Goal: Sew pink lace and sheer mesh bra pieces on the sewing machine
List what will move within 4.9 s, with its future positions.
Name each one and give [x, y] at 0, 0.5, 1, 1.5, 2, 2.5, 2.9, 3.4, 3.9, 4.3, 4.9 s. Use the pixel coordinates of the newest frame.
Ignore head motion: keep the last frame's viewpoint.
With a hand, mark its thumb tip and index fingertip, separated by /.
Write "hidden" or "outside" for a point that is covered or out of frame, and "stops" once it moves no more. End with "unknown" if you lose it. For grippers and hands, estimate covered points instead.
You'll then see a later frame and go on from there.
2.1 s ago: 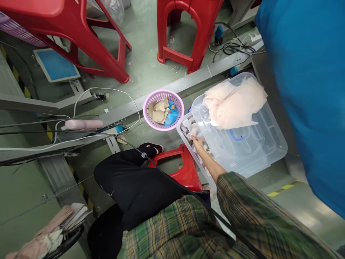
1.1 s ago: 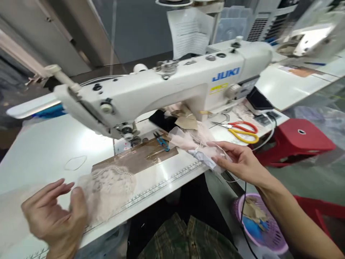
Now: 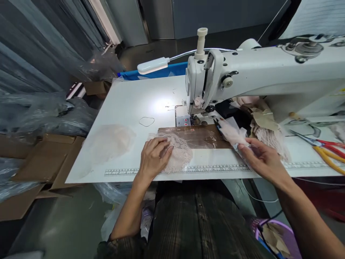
bundle of pale pink mesh pieces: [234, 135] [238, 129] [250, 131] [267, 135] [295, 142] stops
pink lace cup piece: [174, 152] [170, 152] [171, 152] [170, 152] [166, 157] [168, 151] [169, 151] [170, 150] [170, 149] [170, 150] [177, 146]
left hand: [171, 148]/[170, 145] [159, 140]/[159, 135] [169, 134]/[167, 134] [170, 132]/[168, 132] [155, 146]/[160, 139] [155, 131]/[152, 133] [152, 135]/[149, 131] [152, 136]/[149, 131] [152, 134]/[149, 128] [151, 130]/[146, 121] [171, 162]/[176, 153]
right hand: [236, 148]/[233, 145] [241, 143]/[242, 135] unknown

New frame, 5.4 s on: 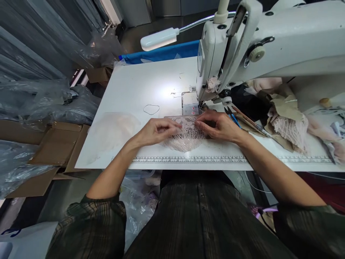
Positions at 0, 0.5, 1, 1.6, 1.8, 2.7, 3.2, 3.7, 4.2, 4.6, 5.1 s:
pink lace cup piece: [185, 135] [186, 134] [185, 126] [186, 125] [188, 123] [180, 145] [178, 148] [173, 150] [172, 150] [169, 154] [178, 152]
sheer pink mesh piece: hidden hidden hidden hidden hidden [241, 133] [235, 131] [196, 135] [181, 135] [166, 142] [212, 128]
left hand: [178, 132]/[179, 133] [177, 128]/[179, 121] [183, 122]/[181, 116] [186, 131]/[185, 119] [185, 129]/[184, 125] [186, 148]/[182, 133] [170, 133]/[164, 132] [164, 127]/[160, 125] [167, 126]/[167, 124] [157, 131]/[160, 126] [167, 146]/[171, 141]
right hand: [197, 128]/[194, 127] [196, 125]/[194, 126] [197, 126]/[191, 123] [196, 126]/[196, 128] [200, 122]/[196, 127] [250, 106]/[233, 117] [240, 107]/[230, 115] [202, 112]/[189, 115] [179, 111]/[175, 115] [179, 148]/[172, 134] [232, 126]/[232, 120]

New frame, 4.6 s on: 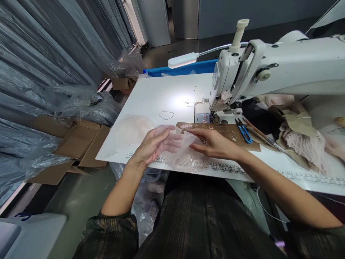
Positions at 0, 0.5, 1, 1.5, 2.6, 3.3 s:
pink lace cup piece: [181, 153] [189, 153] [191, 147] [185, 147] [178, 143] [179, 141]
sheer pink mesh piece: [178, 144] [223, 137] [226, 135] stops
left hand: [173, 131]/[175, 128] [179, 147]/[183, 143] [191, 156]/[188, 132] [168, 139]/[171, 141] [171, 140]/[173, 124] [191, 161]/[198, 138]
right hand: [190, 149]/[184, 136] [243, 135]/[243, 130] [231, 153]/[230, 146] [196, 162]/[194, 157] [201, 145]/[201, 133] [211, 143]/[208, 140]

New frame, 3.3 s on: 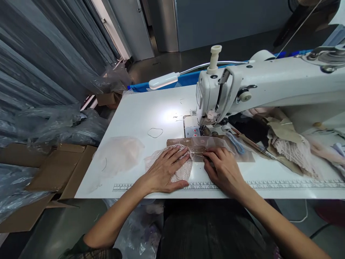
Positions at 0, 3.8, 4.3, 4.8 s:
right hand: [206, 160]/[203, 156] outside outside outside

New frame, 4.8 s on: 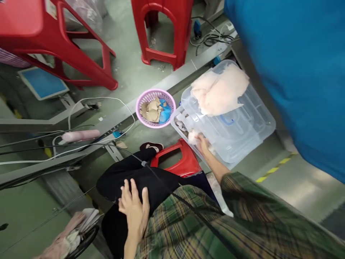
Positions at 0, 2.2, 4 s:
clear plastic bin lid: [229, 114] [229, 114] [191, 102]
stack of peach fabric cup pieces: [220, 90] [220, 90] [163, 82]
small pale pink fabric bundle: [193, 136] [186, 122] hidden
fabric bundle tied with brown paper: hidden [203, 143] [228, 144]
left hand: [141, 191]/[131, 181] [147, 184]/[141, 176] [141, 182]/[137, 176]
right hand: [198, 134]/[196, 135] [207, 154]/[207, 150] [184, 141]/[185, 136]

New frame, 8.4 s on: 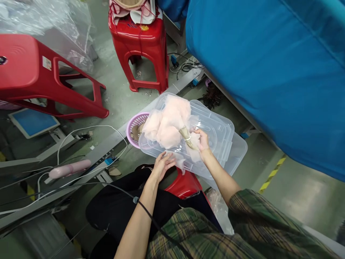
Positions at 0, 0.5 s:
clear plastic bin lid: [187, 137] [189, 146]
fabric bundle tied with brown paper: [190, 141] [168, 147]
left hand: [169, 155]/[165, 152] [157, 184]/[154, 169]
right hand: [193, 130]/[191, 132] [170, 137]/[171, 136]

